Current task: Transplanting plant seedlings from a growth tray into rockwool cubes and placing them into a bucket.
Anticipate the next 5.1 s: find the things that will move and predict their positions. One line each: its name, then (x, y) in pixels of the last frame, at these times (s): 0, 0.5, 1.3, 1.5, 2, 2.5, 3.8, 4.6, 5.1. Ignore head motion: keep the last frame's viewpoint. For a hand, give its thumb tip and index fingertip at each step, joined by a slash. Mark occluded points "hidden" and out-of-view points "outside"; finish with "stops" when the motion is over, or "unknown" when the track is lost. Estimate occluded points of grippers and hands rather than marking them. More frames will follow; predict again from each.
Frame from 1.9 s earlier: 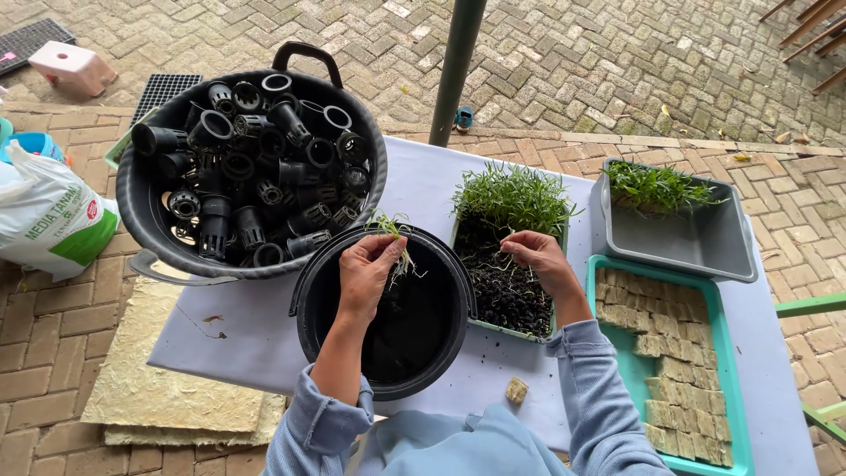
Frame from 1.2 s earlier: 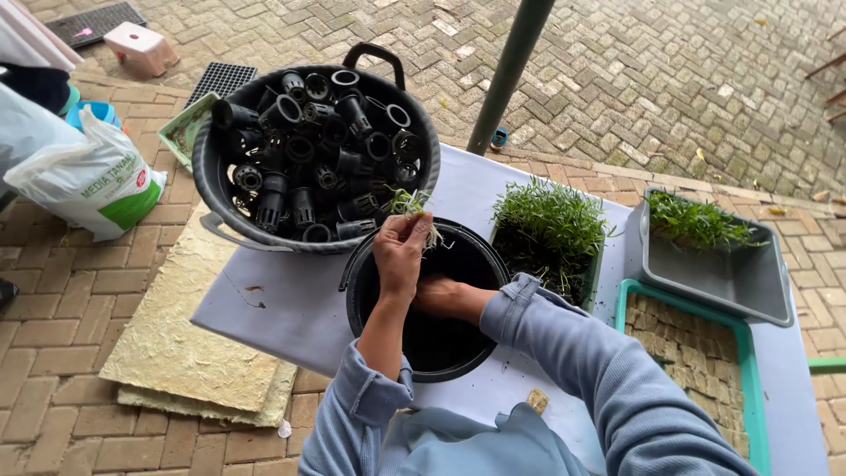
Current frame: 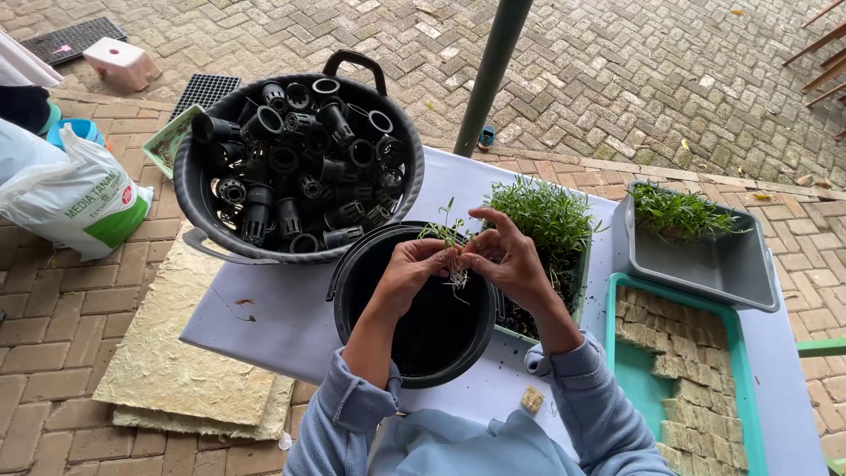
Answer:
bunch of green seedlings: (453, 247) (454, 246) (457, 246) (454, 248) (454, 247) (447, 241) (418, 220) (445, 241) (450, 242)
left hand: (451, 252)/(458, 249) (453, 253)/(457, 250) (456, 257)/(465, 249) (454, 256)/(461, 254) (454, 256)/(457, 253) (449, 251)/(454, 248) (425, 230)/(425, 218) (446, 243)/(451, 238) (449, 245)/(458, 243)
right hand: (463, 260)/(469, 214) (467, 256)/(473, 215) (465, 257)/(474, 219) (478, 258)/(482, 217) (514, 232)/(509, 227) (506, 221)/(509, 219) (430, 314)/(433, 313) (458, 252)/(456, 241) (457, 245)/(457, 233)

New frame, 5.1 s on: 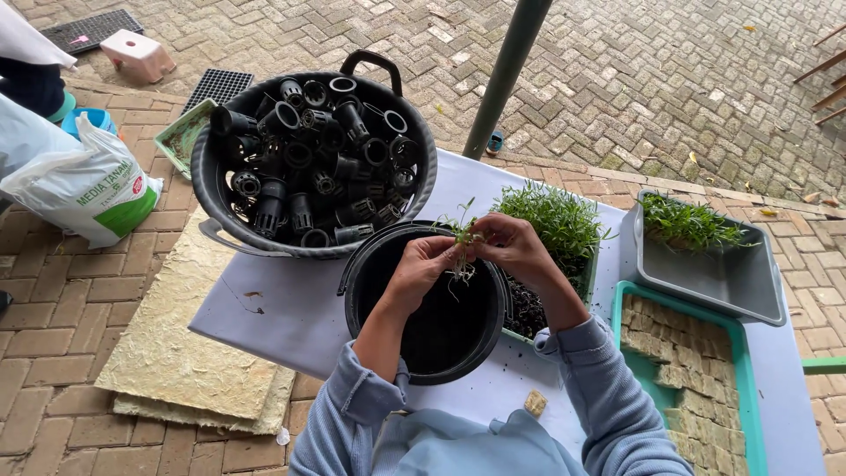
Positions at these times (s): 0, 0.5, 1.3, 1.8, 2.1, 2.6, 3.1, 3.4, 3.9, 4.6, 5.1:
bunch of green seedlings: (463, 243) (457, 243) (449, 239) (449, 240) (449, 242) (449, 243) (454, 243) (453, 243) (450, 242) (403, 216) (431, 228)
single green seedling: hidden hidden hidden hidden hidden (526, 244) (540, 258) (538, 271) (546, 267) (489, 280) (437, 293)
left hand: (462, 246)/(470, 245) (460, 247)/(467, 248) (451, 245)/(457, 246) (453, 245)/(458, 246) (453, 248)/(457, 247) (454, 249)/(458, 247) (459, 249)/(464, 249) (457, 249)/(462, 249) (455, 247)/(460, 248) (408, 223)/(414, 218) (433, 232)/(441, 231)
right hand: (470, 247)/(470, 235) (513, 237)/(509, 232) (528, 238)/(528, 232) (525, 234)/(528, 232) (525, 231)/(529, 229) (534, 230)/(534, 232) (546, 255)/(541, 254) (539, 266)/(538, 264) (552, 263)/(550, 263) (404, 299)/(406, 298) (441, 307)/(442, 301)

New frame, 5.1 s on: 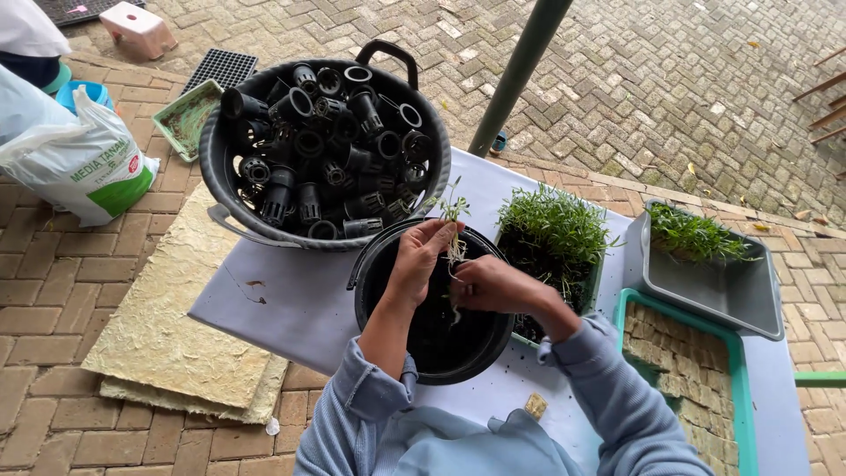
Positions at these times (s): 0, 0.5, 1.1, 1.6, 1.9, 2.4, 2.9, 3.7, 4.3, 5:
bunch of green seedlings: (452, 222) (472, 238) (480, 243) (483, 247) (465, 231) (461, 225) (469, 235) (478, 238) (470, 234) (469, 234)
single green seedling: (453, 288) (500, 248) hidden hidden hidden hidden hidden hidden hidden hidden
left hand: (455, 227)/(462, 226) (475, 241)/(480, 244) (477, 245)/(482, 245) (481, 257)/(488, 253) (467, 234)/(476, 232) (464, 230)/(472, 226) (471, 239)/(477, 232) (483, 246)/(489, 243) (473, 237)/(476, 233) (473, 238)/(476, 234)
right hand: (457, 303)/(458, 297) (493, 252)/(493, 222) (483, 254)/(490, 211) (492, 246)/(493, 214) (493, 237)/(493, 222) (471, 251)/(472, 237) (485, 250)/(481, 248) (494, 251)/(487, 252) (502, 243)/(483, 243) (486, 260)/(487, 256)

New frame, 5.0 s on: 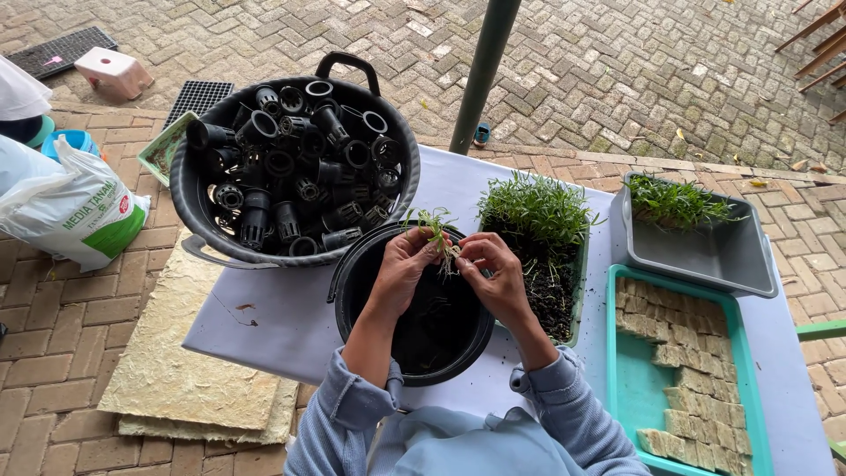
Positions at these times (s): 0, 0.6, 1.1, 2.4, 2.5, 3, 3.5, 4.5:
bunch of green seedlings: (438, 237) (436, 233) (445, 240) (447, 240) (449, 240) (449, 239) (451, 250) (429, 241)
left hand: (441, 240)/(445, 236) (439, 238)/(440, 234) (450, 249)/(455, 238) (451, 248)/(458, 241) (451, 248)/(458, 243) (453, 247)/(459, 245) (455, 253)/(461, 249) (433, 246)/(436, 239)
right hand: (458, 260)/(459, 256) (449, 265)/(457, 252) (458, 252)/(458, 243) (460, 256)/(455, 245) (460, 258)/(457, 250) (465, 260)/(460, 256) (485, 276)/(478, 265) (527, 355)/(521, 331)

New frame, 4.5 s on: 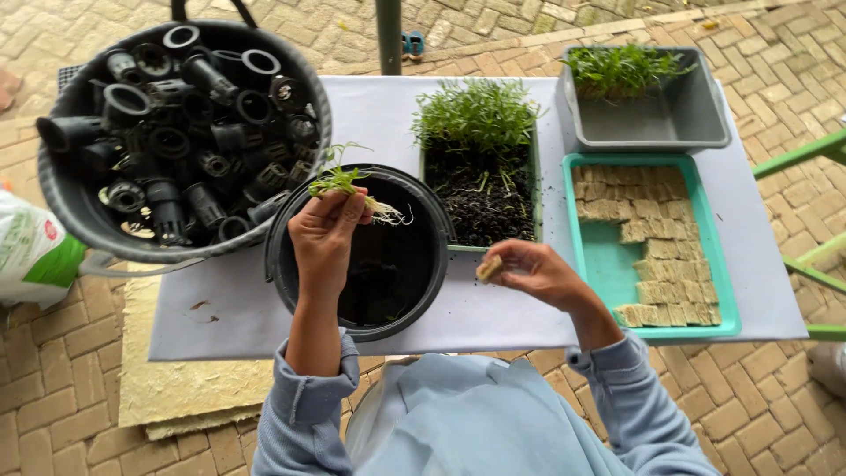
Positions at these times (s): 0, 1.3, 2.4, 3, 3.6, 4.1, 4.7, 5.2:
bunch of green seedlings: (354, 193) (371, 208) (373, 212) (374, 213) (370, 210) (360, 206) (368, 209) (380, 206)
tan rockwool cube: (489, 268) (391, 213) (408, 211) (398, 229) (395, 232) (385, 228) (389, 236) (391, 225)
left hand: (360, 198)/(362, 189) (381, 219)/(380, 209) (386, 224)/(388, 219) (379, 225)/(384, 215) (382, 223)/(382, 215) (371, 215)/(374, 209) (381, 223)/(383, 215) (392, 233)/(390, 211)
right hand: (493, 283)/(483, 260) (391, 224)/(384, 206) (407, 215)/(396, 196) (399, 224)/(393, 218) (400, 218)/(389, 220) (402, 228)/(389, 216) (393, 223)/(390, 215) (398, 217)/(393, 195)

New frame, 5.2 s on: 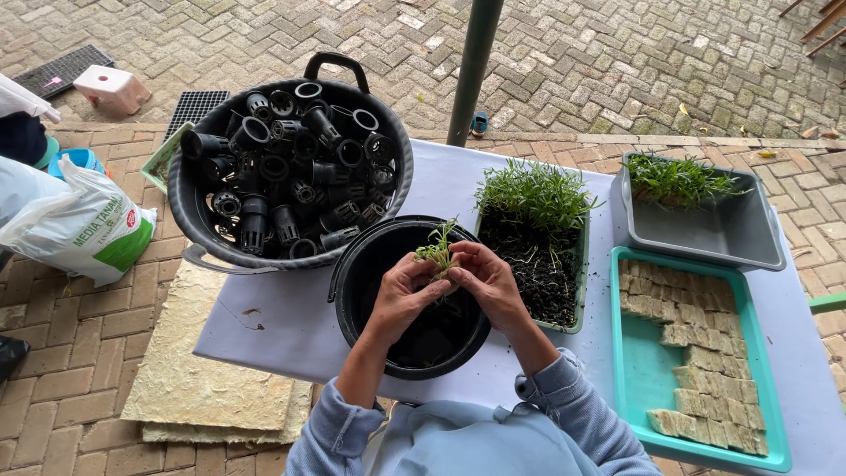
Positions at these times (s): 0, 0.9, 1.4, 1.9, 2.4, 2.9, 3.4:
bunch of green seedlings: (440, 258) (457, 255) (459, 251) (464, 250) (468, 253) (458, 256) (468, 263)
right hand: (455, 270)/(452, 250) (457, 271)/(451, 266) (456, 268)/(451, 263) (458, 267)/(451, 263) (463, 273)/(456, 262) (462, 274)/(451, 269) (461, 283)/(453, 275)

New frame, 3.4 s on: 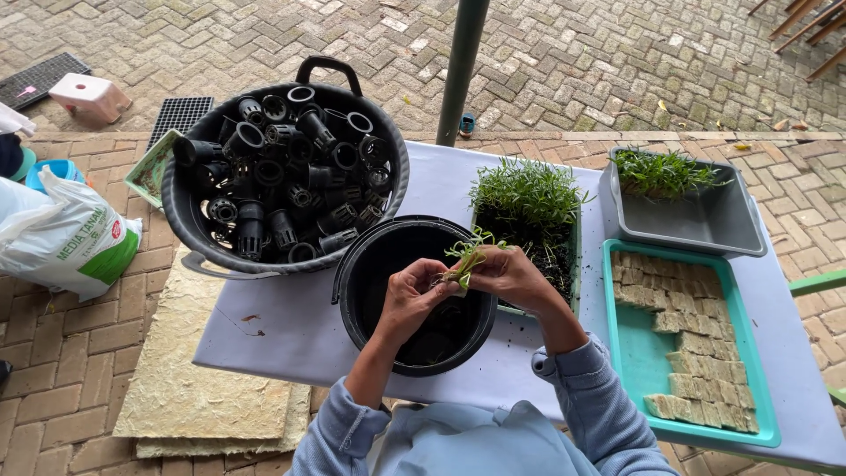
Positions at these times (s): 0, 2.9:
bunch of green seedlings: (468, 259) (657, 192)
tan rockwool cube: (457, 280) (656, 208)
right hand: (463, 279)/(454, 272) (652, 213)/(656, 203)

